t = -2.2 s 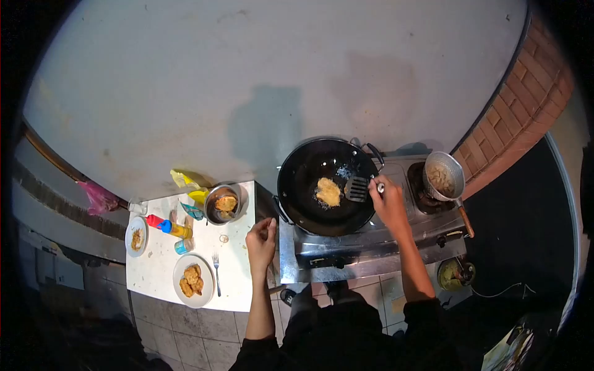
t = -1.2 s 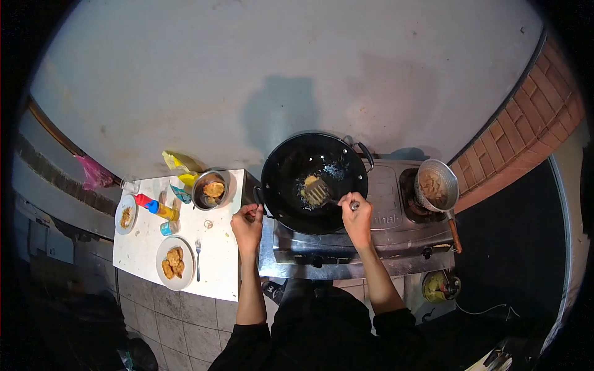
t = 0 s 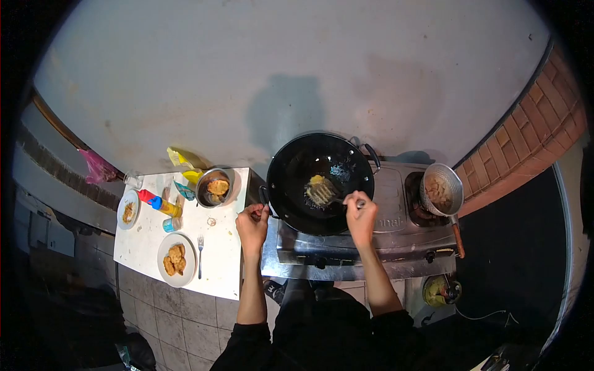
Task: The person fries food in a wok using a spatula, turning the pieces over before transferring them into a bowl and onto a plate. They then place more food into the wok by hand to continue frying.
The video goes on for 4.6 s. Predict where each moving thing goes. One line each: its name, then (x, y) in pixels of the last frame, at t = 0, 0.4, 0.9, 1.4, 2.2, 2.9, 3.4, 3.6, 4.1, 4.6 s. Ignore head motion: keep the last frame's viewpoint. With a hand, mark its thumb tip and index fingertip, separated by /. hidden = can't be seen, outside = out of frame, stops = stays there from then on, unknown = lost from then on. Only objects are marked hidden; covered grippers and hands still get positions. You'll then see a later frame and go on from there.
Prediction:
left hand: (267, 208)/(262, 209) (267, 207)/(262, 208) (268, 208)/(263, 209) (267, 208)/(262, 209) (269, 208)/(263, 208) (268, 209)/(262, 208) (260, 205)/(257, 202) (253, 218)/(250, 200) (253, 214)/(251, 203) (267, 208)/(262, 204)

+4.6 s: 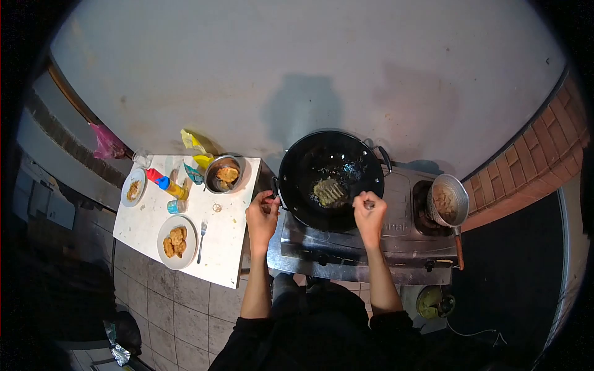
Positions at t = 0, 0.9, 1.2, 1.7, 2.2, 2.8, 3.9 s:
black slotted spatula: (332, 193) (365, 187) (361, 203) (343, 195) (333, 193) (333, 181) (332, 188)
golden battered food piece: (328, 191) (328, 191) (328, 191) (321, 184) (312, 176) (314, 175) (325, 189)
right hand: (360, 192)/(360, 204) (379, 176)/(385, 183) (365, 181)/(373, 184) (359, 174)/(362, 185) (357, 178)/(357, 191) (361, 160)/(360, 174) (359, 190)/(355, 201)

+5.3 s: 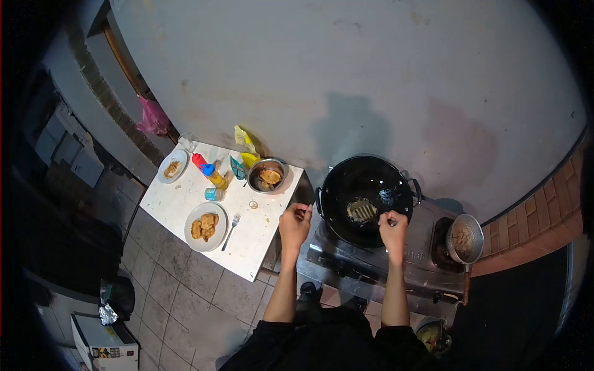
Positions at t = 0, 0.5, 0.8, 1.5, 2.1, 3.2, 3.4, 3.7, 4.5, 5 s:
black slotted spatula: (365, 212) (373, 216) (374, 215) (365, 211) (371, 204) (364, 207) (366, 208) (365, 207) (384, 208) (369, 210)
left hand: (311, 208)/(305, 209) (328, 242)/(322, 245) (318, 233)/(314, 236) (320, 203)/(310, 197) (318, 204)/(311, 204) (320, 214)/(313, 209) (316, 218)/(311, 212) (314, 222)/(310, 216) (315, 201)/(311, 199) (322, 198)/(319, 199)
right hand: (384, 214)/(384, 221) (380, 223)/(382, 230) (385, 220)/(385, 227) (385, 220)/(385, 225) (384, 219)/(379, 227) (385, 207)/(391, 210) (384, 210)/(390, 211) (386, 206)/(391, 210) (404, 213)/(397, 225) (386, 218)/(383, 227)

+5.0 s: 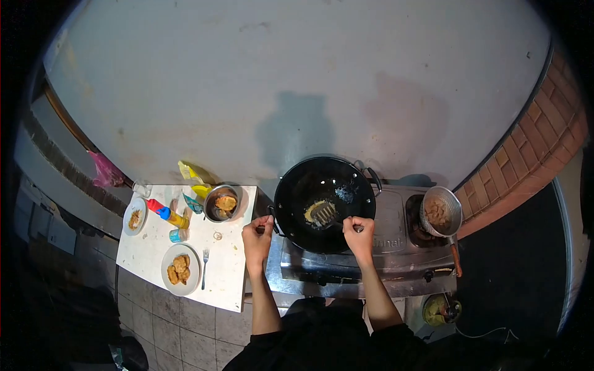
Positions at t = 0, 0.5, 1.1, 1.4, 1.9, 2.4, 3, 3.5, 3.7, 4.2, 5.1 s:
black slotted spatula: (327, 215) (328, 218) (343, 203) (329, 190) (335, 218) (330, 220) (327, 210) (314, 206) (334, 203) (333, 215) (330, 216)
golden battered food piece: (318, 211) (318, 211) (318, 211) (318, 211) (312, 221) (306, 216) (300, 208) (313, 213) (327, 213) stops
left hand: (273, 218)/(271, 218) (274, 215)/(273, 218) (270, 223)/(267, 223) (273, 226)/(269, 228) (268, 222)/(265, 225) (266, 221)/(265, 222) (262, 221)/(260, 219) (263, 220)/(261, 218) (260, 222)/(258, 220) (269, 223)/(264, 222) (270, 222)/(266, 223)
right hand: (347, 218)/(347, 227) (348, 213)/(349, 221) (354, 196)/(359, 204) (346, 198)/(348, 198) (362, 207)/(360, 215) (361, 210)/(357, 220) (367, 210)/(363, 221) (346, 212)/(342, 219) (358, 210)/(355, 215) (359, 206)/(354, 215) (352, 210)/(353, 218)

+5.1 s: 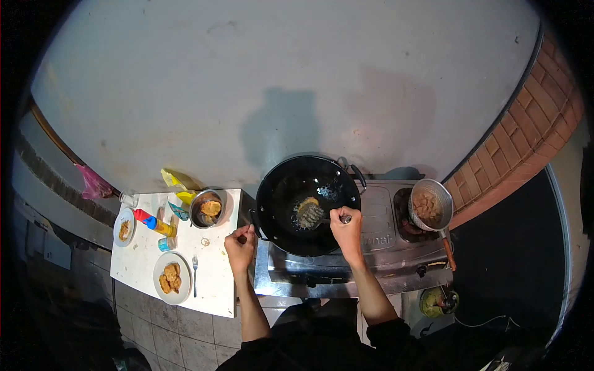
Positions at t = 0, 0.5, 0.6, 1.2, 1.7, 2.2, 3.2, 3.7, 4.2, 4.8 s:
black slotted spatula: (313, 217) (313, 216) (312, 216) (311, 216) (309, 215) (308, 215) (318, 229) (322, 229) (333, 227) (324, 214)
left hand: (252, 227)/(249, 228) (256, 228)/(252, 227) (256, 228)/(252, 227) (255, 229)/(253, 227) (256, 229)/(253, 229) (261, 237)/(251, 230) (296, 321)/(288, 317) (296, 314)/(289, 308) (298, 306)/(291, 301) (268, 293)/(262, 287)
right hand: (336, 210)/(337, 218) (335, 210)/(336, 217) (334, 210)/(336, 217) (334, 209)/(337, 217) (333, 206)/(335, 213) (333, 202)/(336, 210) (365, 196)/(362, 222) (369, 202)/(367, 215) (368, 185)/(370, 200) (349, 171)/(360, 189)

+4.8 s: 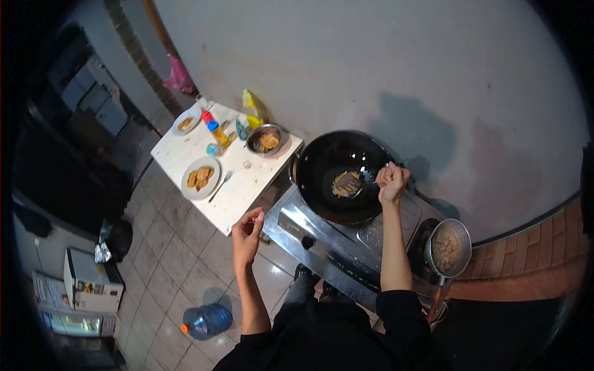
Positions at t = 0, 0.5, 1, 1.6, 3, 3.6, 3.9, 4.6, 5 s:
left hand: (264, 215)/(263, 210) (280, 171)/(279, 171) (291, 162)/(287, 164) stops
right hand: (392, 162)/(394, 183) (386, 170)/(384, 189) (381, 182)/(377, 200) (379, 185)/(373, 203) (376, 182)/(370, 200) (385, 186)/(376, 201) (384, 183)/(376, 200) (373, 178)/(367, 196) (372, 177)/(365, 193)

